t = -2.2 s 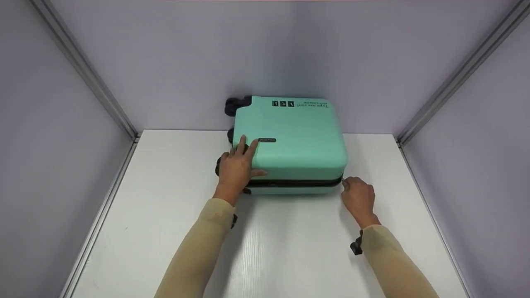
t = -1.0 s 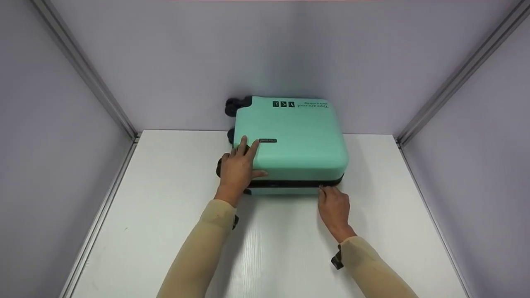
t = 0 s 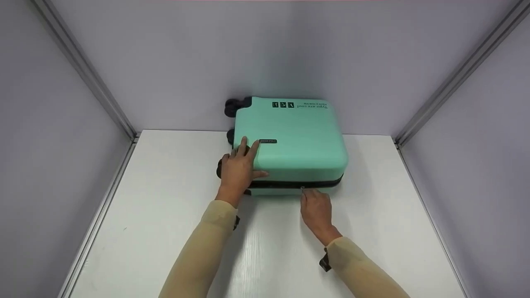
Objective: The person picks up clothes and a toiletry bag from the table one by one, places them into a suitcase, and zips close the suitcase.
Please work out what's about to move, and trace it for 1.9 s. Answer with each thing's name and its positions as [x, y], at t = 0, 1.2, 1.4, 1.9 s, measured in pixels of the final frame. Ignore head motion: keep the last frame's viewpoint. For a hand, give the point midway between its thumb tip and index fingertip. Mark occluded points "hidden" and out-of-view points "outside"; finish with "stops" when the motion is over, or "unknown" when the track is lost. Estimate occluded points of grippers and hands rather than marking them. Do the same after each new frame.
right hand: [301, 192] [282, 197] [276, 196] [267, 197]

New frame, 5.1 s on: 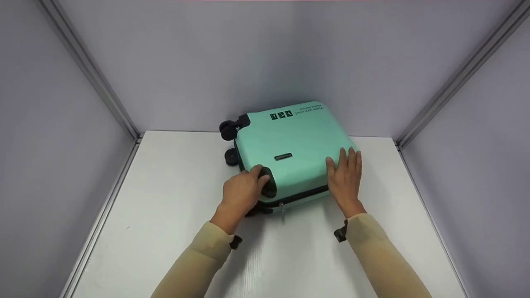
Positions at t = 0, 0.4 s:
left hand: [264, 171] [267, 156]
right hand: [334, 154] [323, 161]

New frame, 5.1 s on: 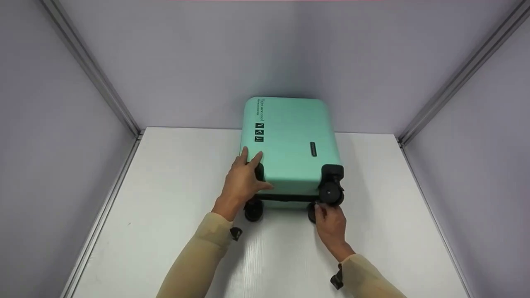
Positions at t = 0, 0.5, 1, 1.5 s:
right hand: [316, 207] [291, 208] [276, 210] [279, 201]

